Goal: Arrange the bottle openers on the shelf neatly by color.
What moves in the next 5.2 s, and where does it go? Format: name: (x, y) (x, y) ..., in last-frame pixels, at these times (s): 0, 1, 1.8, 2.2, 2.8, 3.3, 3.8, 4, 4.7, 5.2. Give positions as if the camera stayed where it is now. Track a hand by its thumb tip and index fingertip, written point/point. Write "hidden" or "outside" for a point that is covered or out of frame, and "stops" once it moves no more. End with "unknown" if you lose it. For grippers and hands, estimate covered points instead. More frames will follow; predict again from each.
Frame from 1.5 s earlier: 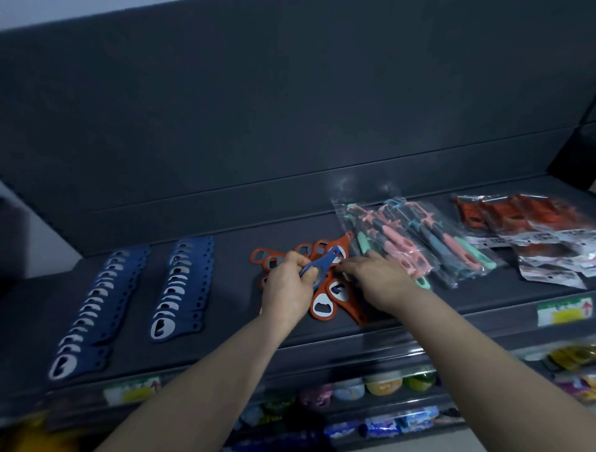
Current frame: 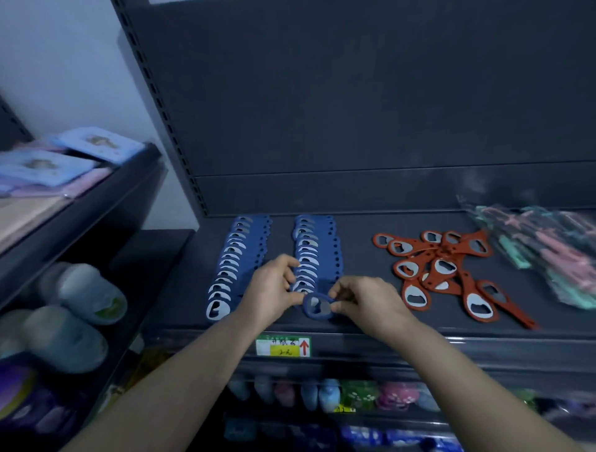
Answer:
blue bottle opener: (317, 305) (317, 317) stops
orange bottle opener: (393, 241) (393, 241) (393, 241) (391, 242) (382, 239) (381, 231) (380, 224) stops
orange bottle opener: (412, 247) (412, 247) (412, 246) (412, 246) (408, 234) (381, 228) stops
orange bottle opener: (414, 265) (414, 265) (414, 265) (414, 265) (414, 265) (414, 265) (414, 265) (411, 266) (399, 238) (386, 236)
orange bottle opener: (414, 290) (414, 290) (414, 290) (414, 290) (414, 290) (414, 290) (414, 290) (414, 290) (395, 285) (394, 275)
left hand: (307, 296)/(300, 265) (304, 246)/(286, 226) (343, 237)/(349, 222) (391, 239)/(385, 219) (387, 248)/(377, 230) (346, 224)/(350, 207) (371, 227)/(376, 222) (411, 253)/(397, 248) (391, 240)/(388, 231) (380, 240)/(381, 228)
right hand: (331, 303)/(331, 294) (331, 255)/(344, 237) (395, 255)/(374, 240) (428, 242)/(421, 231) (421, 234)/(419, 229) (393, 227)/(389, 221) (399, 224)/(390, 217) (420, 239)/(410, 234) (427, 258)/(411, 254) (413, 266)/(413, 257)

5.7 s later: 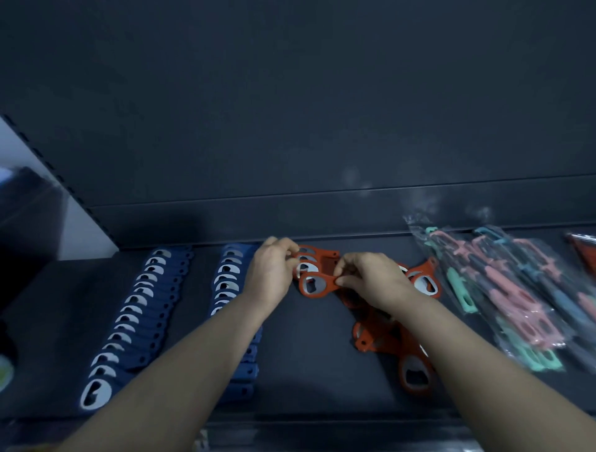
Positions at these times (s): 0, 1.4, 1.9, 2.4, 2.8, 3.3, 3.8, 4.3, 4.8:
orange bottle opener: (324, 284) (317, 272) stops
orange bottle opener: hidden (368, 298) (315, 293) (315, 290) (314, 279) stops
orange bottle opener: hidden (388, 274) (359, 265) (345, 278) (318, 297) (320, 297) (328, 291) (316, 288) (316, 288)
left hand: (295, 260)/(298, 250) (372, 313)/(349, 285) (314, 312)/(304, 285) (309, 299)/(299, 275) (281, 290)/(284, 270) (306, 306)/(305, 267) (318, 291)/(319, 258) (377, 311)/(371, 305) (407, 329)/(382, 300)
right hand: (338, 281)/(337, 276) (384, 272)/(394, 259) (365, 260)/(365, 254) (351, 276)/(351, 270) (320, 293)/(320, 287) (327, 294)/(329, 258) (351, 277)/(342, 260) (427, 304)/(415, 298) (390, 294)/(392, 278)

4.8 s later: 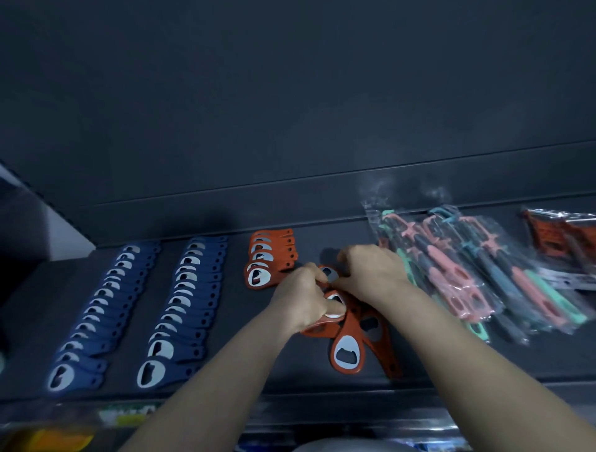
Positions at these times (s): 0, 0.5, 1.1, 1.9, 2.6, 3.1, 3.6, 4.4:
orange bottle opener: (329, 308) (260, 295) (267, 286) stops
orange bottle opener: (333, 276) (311, 269) (296, 280) (280, 296) (269, 296) stops
orange bottle opener: (323, 329) (323, 329) (323, 329) (323, 329) (320, 329) (269, 320) (264, 303) (268, 302)
orange bottle opener: (348, 344) (348, 344) (348, 344) (348, 344) (348, 346) (311, 321) (284, 321) (254, 326)
left hand: (346, 309)/(327, 283) (254, 290)/(246, 284) (271, 288)/(246, 270) (272, 294)/(275, 288) (323, 341)/(314, 306) (273, 330)/(262, 306) (262, 307)/(259, 285) (258, 333)/(252, 291)
right hand: (332, 277)/(337, 262) (311, 274)/(314, 266) (298, 286)/(299, 273) (311, 287)/(304, 278) (351, 338)/(333, 313) (324, 318)/(326, 309) (300, 321)/(304, 317) (261, 325)/(268, 284)

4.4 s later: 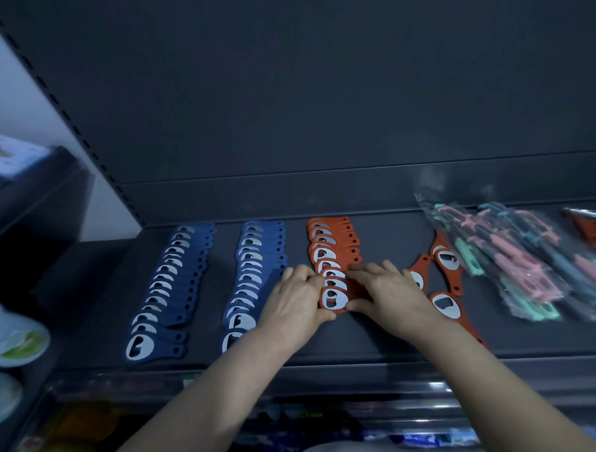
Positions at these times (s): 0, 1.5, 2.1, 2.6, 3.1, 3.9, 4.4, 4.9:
orange bottle opener: (342, 299) hidden (359, 285) (359, 285) hidden hidden hidden hidden
orange bottle opener: (418, 274) hidden (421, 271) (374, 305) (334, 302) (345, 302) hidden hidden
orange bottle opener: (450, 267) hidden (446, 258) (399, 271) (365, 309) (346, 310) (335, 306) (335, 306)
orange bottle opener: (439, 240) (439, 240) (439, 240) (439, 240) (439, 240) (439, 240) (439, 240) (423, 258)
orange bottle opener: (453, 314) (453, 314) (453, 314) (453, 314) (453, 314) (462, 309) (467, 305) (468, 275)
left hand: (338, 308)/(326, 269) (376, 267)/(378, 261) (423, 286)/(397, 260) (366, 319)/(367, 288) (330, 311)/(336, 275) (327, 295)/(333, 275) (423, 270)/(431, 258) (431, 266)/(415, 264)
right hand: (341, 300)/(341, 264) (427, 278)/(408, 267) (458, 272)/(459, 258) (408, 278)/(407, 265) (378, 313)/(374, 307) (389, 299)/(385, 283) (462, 319)/(471, 294) (463, 269)/(454, 260)

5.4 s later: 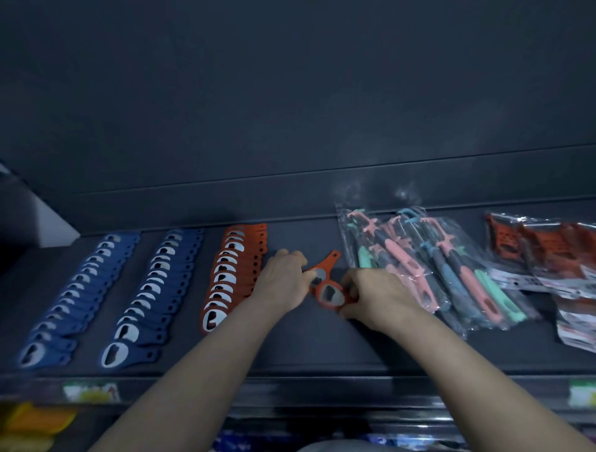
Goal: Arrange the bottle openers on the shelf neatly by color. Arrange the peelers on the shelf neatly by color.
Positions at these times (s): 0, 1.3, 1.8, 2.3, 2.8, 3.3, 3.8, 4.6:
orange bottle opener: (322, 269) (216, 334) (208, 335) hidden hidden hidden hidden hidden
orange bottle opener: (336, 297) (243, 325) (205, 348) (211, 345) stops
pile of bagged pastel peelers: (430, 267) (430, 267) (430, 267) (430, 267) (430, 267) (430, 267) (424, 261) (417, 290)
left hand: (315, 269)/(303, 261) (206, 348)/(217, 315) (177, 340)/(185, 308) (199, 346)/(208, 297) (218, 292)/(215, 266) (234, 276)/(217, 242) (300, 268)/(309, 246) (396, 328)/(390, 295)
right hand: (343, 307)/(344, 289) (255, 330)/(252, 323) (208, 341)/(212, 322) (212, 327)/(248, 285) (237, 283)/(263, 255) (237, 262)/(263, 240) (383, 271)/(379, 251) (431, 295)/(401, 255)

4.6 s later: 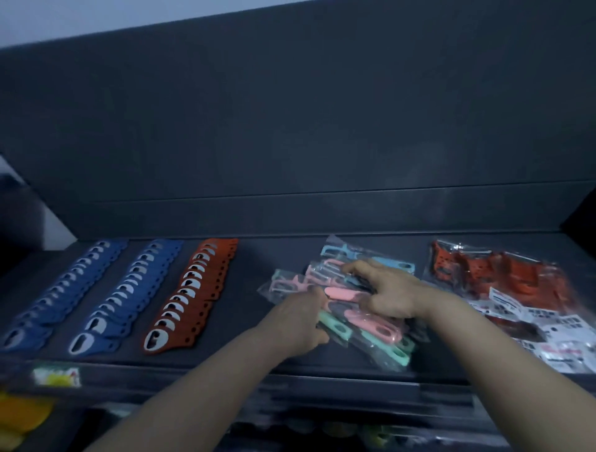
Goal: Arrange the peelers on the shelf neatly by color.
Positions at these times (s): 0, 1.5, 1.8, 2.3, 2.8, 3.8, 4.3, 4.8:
pile of bagged pastel peelers: (354, 303) (449, 321) (440, 320) (450, 319) stops
bagged blue peeler: (367, 257) (367, 257) (375, 256) (399, 262) (395, 265) (396, 267) (380, 273) (402, 265)
bagged pink peeler: hidden hidden hidden hidden hidden (459, 292) (446, 263) (424, 272)
left hand: (327, 334)/(327, 305) (436, 295)/(407, 263) (381, 254)/(371, 235) (379, 264)/(375, 243) (398, 291)/(390, 277) (384, 291)/(383, 271) (366, 290)/(360, 274) (402, 276)/(404, 252)
right hand: (355, 305)/(341, 270) (462, 289)/(471, 274) (440, 275)/(435, 260) (450, 294)/(442, 269) (432, 279)/(423, 272) (471, 288)/(474, 289) (461, 273)/(460, 253) (465, 269)/(459, 258)

